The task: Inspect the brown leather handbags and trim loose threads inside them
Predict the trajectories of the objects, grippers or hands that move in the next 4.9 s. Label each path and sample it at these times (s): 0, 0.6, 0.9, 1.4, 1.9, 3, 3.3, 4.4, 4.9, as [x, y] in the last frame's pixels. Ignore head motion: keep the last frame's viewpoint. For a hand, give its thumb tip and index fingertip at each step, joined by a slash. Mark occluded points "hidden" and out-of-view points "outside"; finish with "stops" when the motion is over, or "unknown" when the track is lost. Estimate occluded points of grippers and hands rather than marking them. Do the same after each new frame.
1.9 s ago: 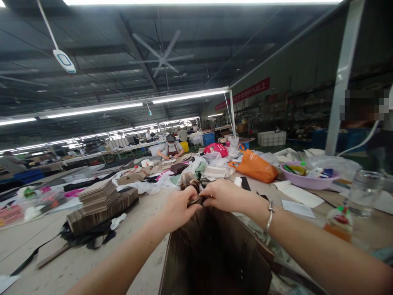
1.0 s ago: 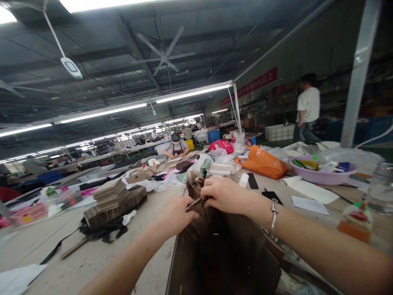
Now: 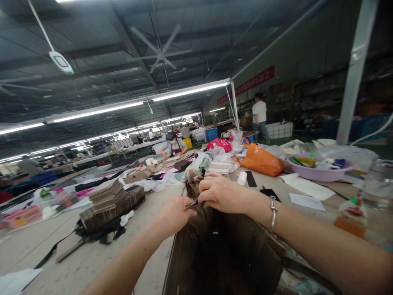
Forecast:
brown leather handbag: [220, 250] [221, 248] [221, 248] [222, 244] [229, 244] [227, 245] [226, 245] [219, 245] [229, 244]
left hand: [195, 213]/[190, 216] [195, 212]/[191, 216] [195, 212]/[191, 215] [197, 214]/[194, 214] [204, 201]/[199, 208] [207, 214]/[204, 207] [200, 203]/[194, 212] [193, 203]/[193, 211] [207, 197]/[202, 204]
right hand: [205, 204]/[205, 205] [204, 202]/[206, 204] [203, 201]/[206, 201] [210, 205]/[207, 196] [216, 196]/[210, 197] [211, 196]/[210, 197] [210, 196]/[212, 199] [216, 170]/[207, 179] [221, 185]/[214, 181]

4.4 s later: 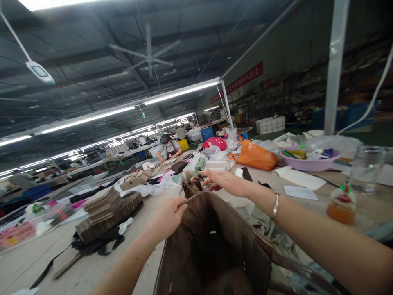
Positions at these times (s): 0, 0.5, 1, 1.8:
brown leather handbag: [214, 246] [223, 244] [209, 231] [216, 243]
crumpled grey-beige cloth: [261, 223] [261, 223] [280, 229] [217, 181]
left hand: [186, 206]/[187, 213] [200, 198]/[196, 206] [199, 200]/[194, 206] [200, 197]/[200, 205]
right hand: [206, 171]/[199, 180] [212, 185]/[206, 182] [265, 214]/[260, 209] [226, 179]/[219, 178]

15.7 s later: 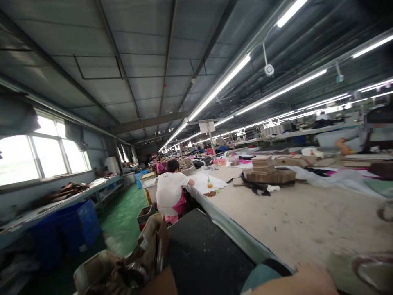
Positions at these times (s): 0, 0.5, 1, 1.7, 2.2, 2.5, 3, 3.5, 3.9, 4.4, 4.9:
brown leather handbag: outside outside outside outside outside outside outside [392, 292] [377, 280] outside [392, 294]

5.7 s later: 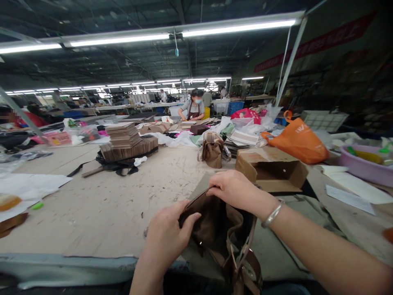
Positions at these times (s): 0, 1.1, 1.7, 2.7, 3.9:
brown leather handbag: [221, 238] [224, 235] [225, 228] [235, 235] [235, 234]
left hand: [193, 211]/[193, 205] [190, 211]/[189, 214] [217, 187]/[214, 190] [226, 187]/[219, 192] [225, 190]/[221, 198]
right hand: [209, 192]/[215, 192] [220, 186]/[224, 187] [260, 180]/[255, 168] [258, 188]/[253, 185] [241, 184]/[240, 189]

